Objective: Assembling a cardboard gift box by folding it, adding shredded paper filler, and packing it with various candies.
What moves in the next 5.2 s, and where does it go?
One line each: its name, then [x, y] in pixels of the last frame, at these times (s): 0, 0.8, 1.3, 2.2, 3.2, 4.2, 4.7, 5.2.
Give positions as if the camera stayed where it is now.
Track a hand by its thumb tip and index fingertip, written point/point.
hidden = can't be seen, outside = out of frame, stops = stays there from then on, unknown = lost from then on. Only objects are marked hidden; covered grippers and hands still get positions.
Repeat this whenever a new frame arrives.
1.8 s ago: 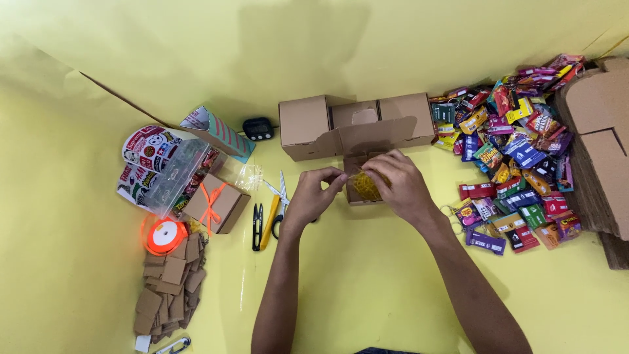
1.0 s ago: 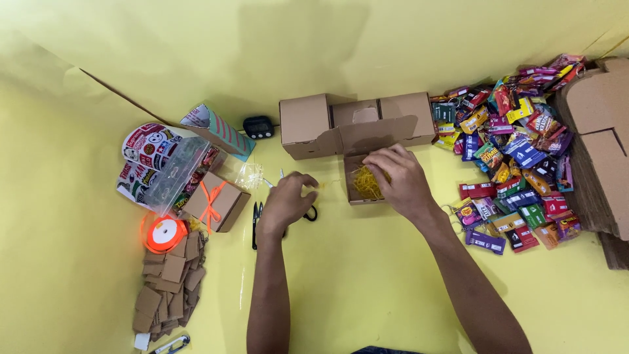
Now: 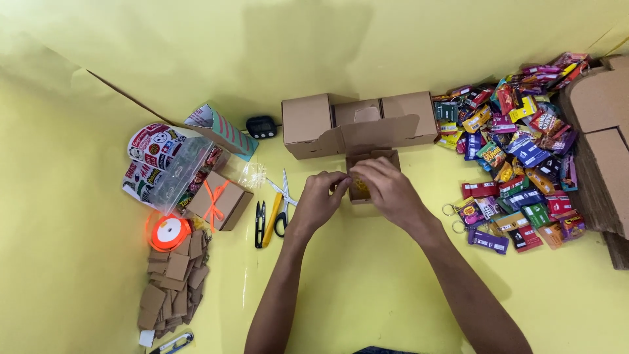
left hand: [349, 183]/[354, 184] [348, 185]/[354, 185] [345, 182]/[350, 184] [346, 185]/[351, 187] [336, 185]/[340, 188] [359, 187]/[362, 191] [362, 182]/[368, 179] [341, 184]/[344, 183]
right hand: [363, 174]/[349, 168] [362, 181]/[352, 175] [369, 173]/[362, 167] [369, 176]/[363, 172] [376, 163]/[373, 162] [377, 163]/[372, 161] [371, 161]/[367, 160] [378, 164]/[369, 160]

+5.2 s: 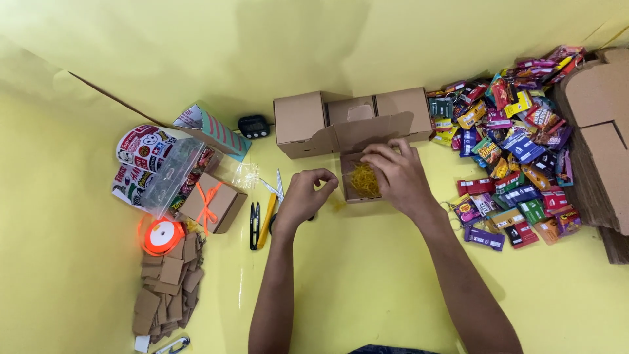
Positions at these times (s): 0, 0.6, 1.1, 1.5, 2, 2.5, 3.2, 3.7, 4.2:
left hand: [335, 184]/[339, 183] [339, 180]/[344, 179] stops
right hand: [373, 163]/[364, 159] [358, 166]/[352, 162] [352, 177]/[341, 170] [357, 171]/[352, 165] [353, 179]/[343, 172] [360, 175]/[354, 169] [363, 172]/[358, 169] [353, 177]/[347, 171] [363, 169]/[358, 164]

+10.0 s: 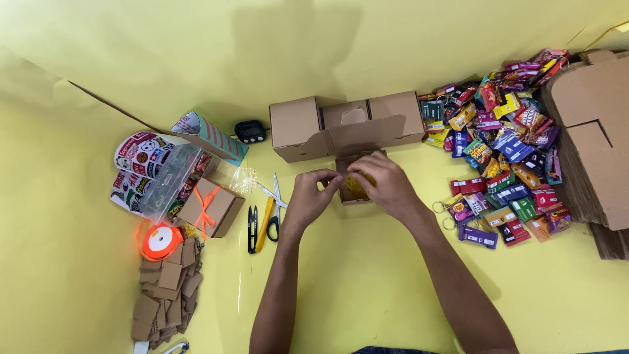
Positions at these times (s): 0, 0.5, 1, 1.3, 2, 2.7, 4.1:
left hand: [341, 181]/[346, 179] [341, 181]/[347, 179] [338, 181]/[344, 179] [342, 182]/[348, 180] [344, 181]/[350, 179] [341, 186]/[338, 175] [471, 216]/[473, 200]
right hand: [353, 173]/[348, 169] [349, 178]/[340, 171] [359, 172]/[350, 166] [349, 179]/[341, 173] [351, 179]/[342, 174] [368, 173]/[367, 174] [451, 149]/[441, 147]

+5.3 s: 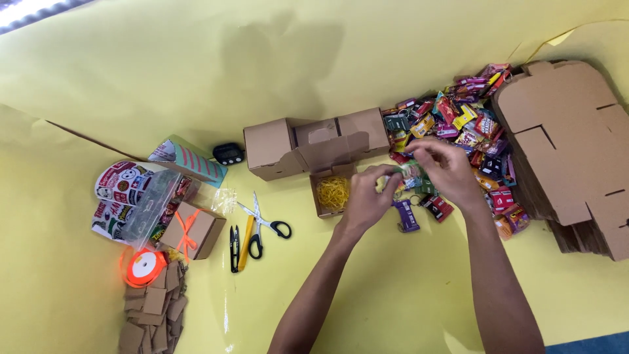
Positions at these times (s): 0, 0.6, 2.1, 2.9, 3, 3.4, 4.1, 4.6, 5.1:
green candy packet: [409, 177] [338, 177] [322, 186] stops
purple candy packet with yellow logo: [416, 215] [416, 215] [416, 215] [397, 182] [397, 183] [387, 177] [326, 177] [333, 187] [334, 184]
left hand: [401, 177]/[404, 174] [327, 186]/[329, 181] [309, 193]/[307, 189] [378, 205]/[389, 186] [377, 204]/[392, 181] [393, 180]/[394, 170] [333, 181]/[330, 173] [311, 186]/[314, 182] [344, 182]/[348, 176]
right hand: [415, 149]/[404, 150] [340, 180]/[337, 167] [324, 175]/[325, 171] [417, 144]/[409, 144] [414, 143]/[406, 144] [405, 144]/[398, 142] [337, 188]/[334, 179] [344, 189]/[348, 181] [353, 170]/[353, 155]

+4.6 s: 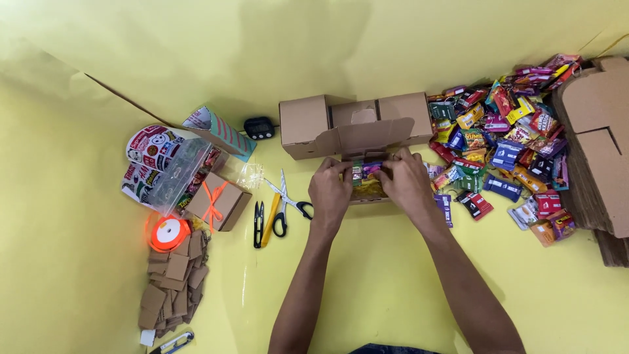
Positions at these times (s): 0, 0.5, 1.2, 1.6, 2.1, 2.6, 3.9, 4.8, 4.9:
lilac and white candy packet: hidden hidden hidden [438, 163] [392, 170] [364, 179] [360, 183] stops
yellow-orange candy packet: [475, 155] [475, 155] [475, 155] [475, 155] [475, 155] [475, 155] hidden [481, 140] [468, 138]
left hand: [347, 169]/[351, 165] [387, 168]/[391, 162] [436, 178]/[443, 167] [444, 164]/[447, 139] [383, 173]/[385, 162] [356, 182]/[360, 175] [442, 178]/[452, 170] [471, 147]/[467, 146] [450, 141]/[447, 140]
right hand: [379, 176]/[385, 168] [397, 156]/[397, 140] [472, 138]/[461, 137] [451, 149]/[438, 138] [396, 181]/[396, 166] [370, 177]/[364, 171] [471, 142]/[466, 153] [518, 117]/[497, 134] [498, 121]/[481, 125]

